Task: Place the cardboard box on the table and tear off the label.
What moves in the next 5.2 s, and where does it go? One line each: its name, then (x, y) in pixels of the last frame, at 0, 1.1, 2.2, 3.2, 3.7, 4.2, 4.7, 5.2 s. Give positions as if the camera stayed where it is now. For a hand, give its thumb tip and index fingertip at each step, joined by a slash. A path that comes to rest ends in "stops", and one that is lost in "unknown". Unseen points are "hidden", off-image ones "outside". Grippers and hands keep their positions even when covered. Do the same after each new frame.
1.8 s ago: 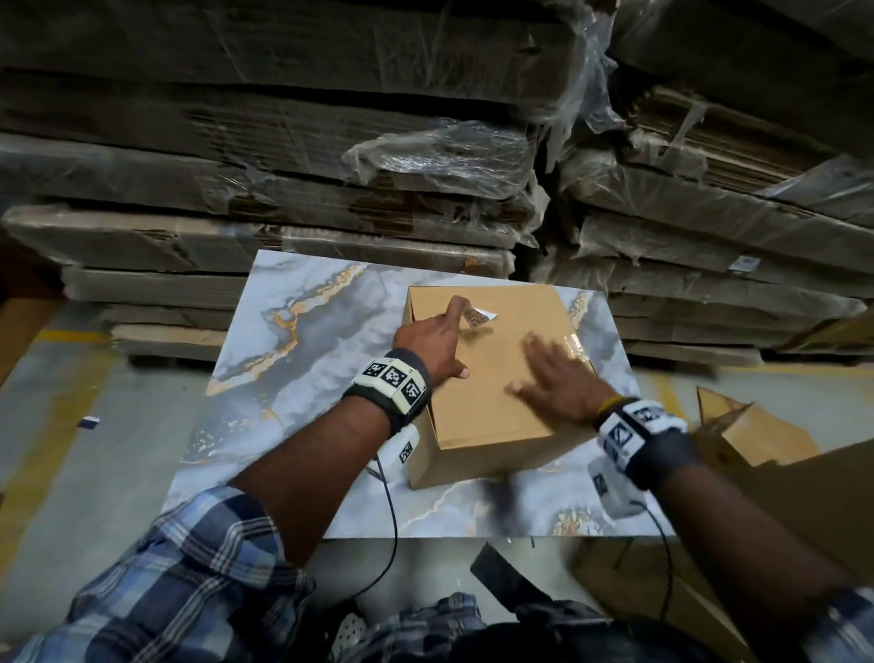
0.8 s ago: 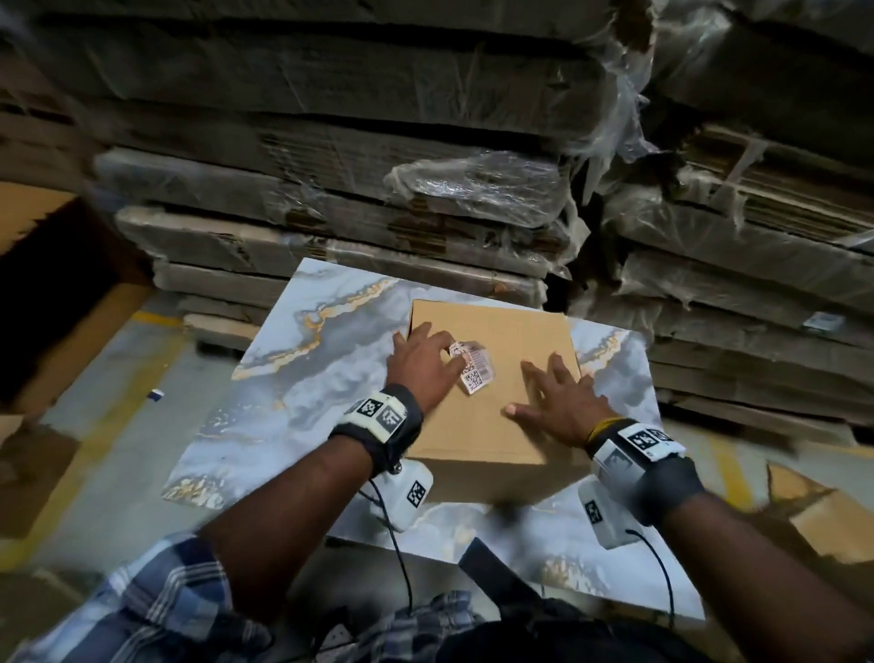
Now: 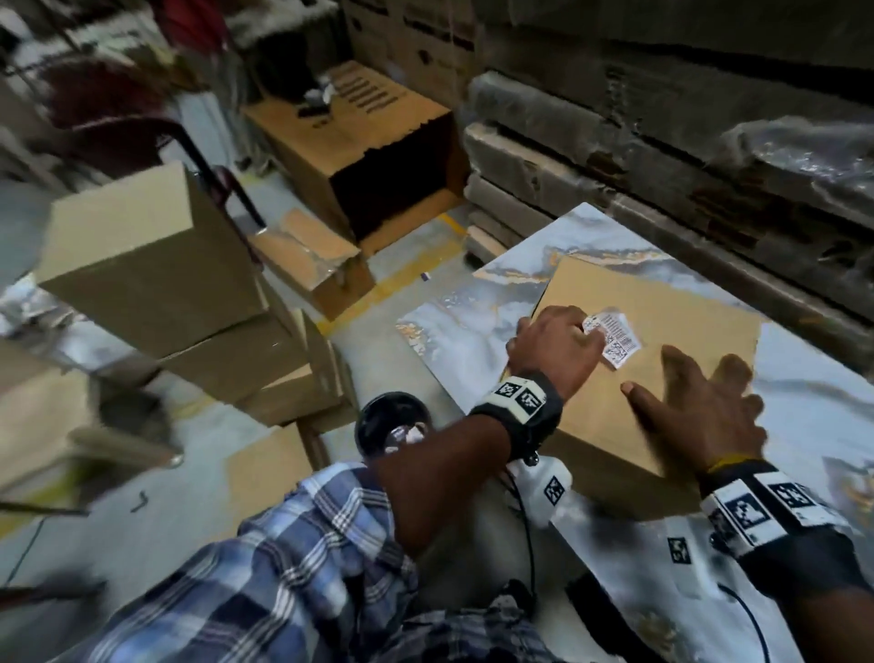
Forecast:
plain brown cardboard box: (639, 376) (234, 447) (249, 466) stops
peeled white barcode label: (613, 336) (195, 450) (278, 448) (387, 439) (396, 458) (399, 446) (406, 443) (405, 438)
left hand: (594, 330)/(581, 322) (130, 455)/(136, 456) (248, 444)/(247, 446) (366, 429)/(363, 432) (379, 442)/(375, 443) (375, 449)/(365, 438) (375, 456)/(368, 443) (376, 456)/(370, 444)
right hand: (622, 386)/(665, 354) (166, 482)/(184, 430) (263, 457)/(273, 426) (377, 432)/(382, 433) (392, 449)/(395, 455) (396, 449)/(392, 447) (387, 444)/(393, 447) (385, 439)/(391, 443)

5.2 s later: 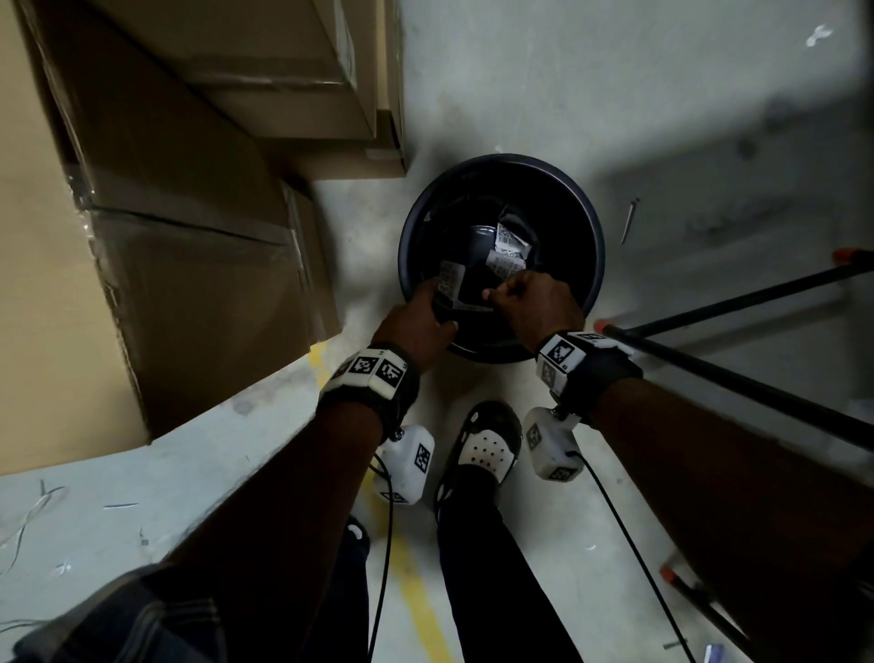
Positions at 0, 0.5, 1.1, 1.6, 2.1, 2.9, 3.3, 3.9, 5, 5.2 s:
left hand: (453, 323)/(441, 279) (453, 322)/(462, 307) outside unknown
right hand: (485, 287)/(498, 303) (496, 305)/(495, 318) outside unknown

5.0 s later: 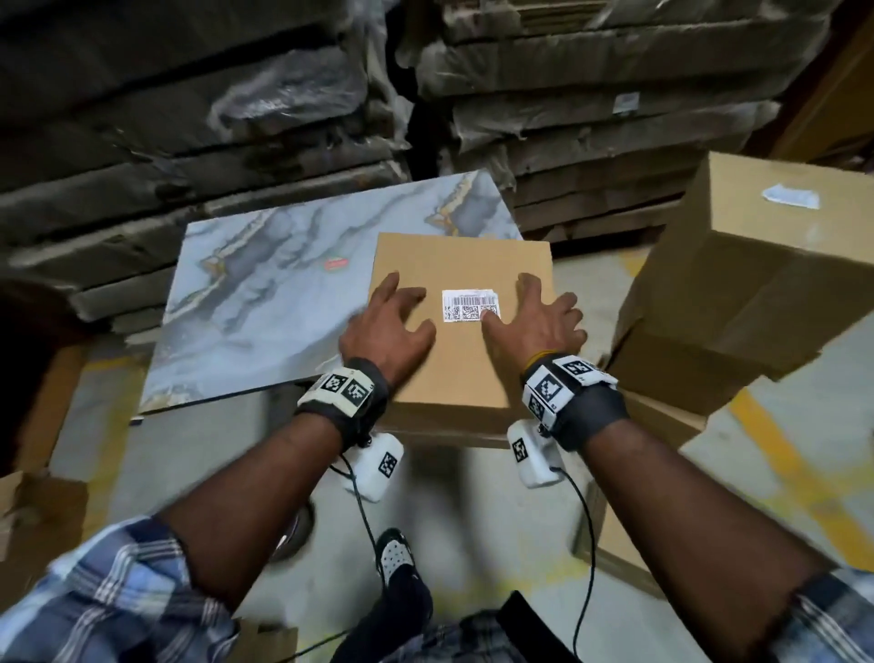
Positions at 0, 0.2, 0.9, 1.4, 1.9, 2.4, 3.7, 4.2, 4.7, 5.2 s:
brown cardboard box with barcode label: (460, 332) (404, 290) (368, 257) (369, 245) stops
left hand: (426, 320)/(419, 288) (363, 276)/(357, 249) (338, 257)/(325, 228) (329, 240)/(329, 205) stops
right hand: (483, 309)/(519, 280) (417, 266)/(449, 242) (368, 233)/(361, 205) (355, 216)/(345, 203) (363, 215)/(341, 207) stops

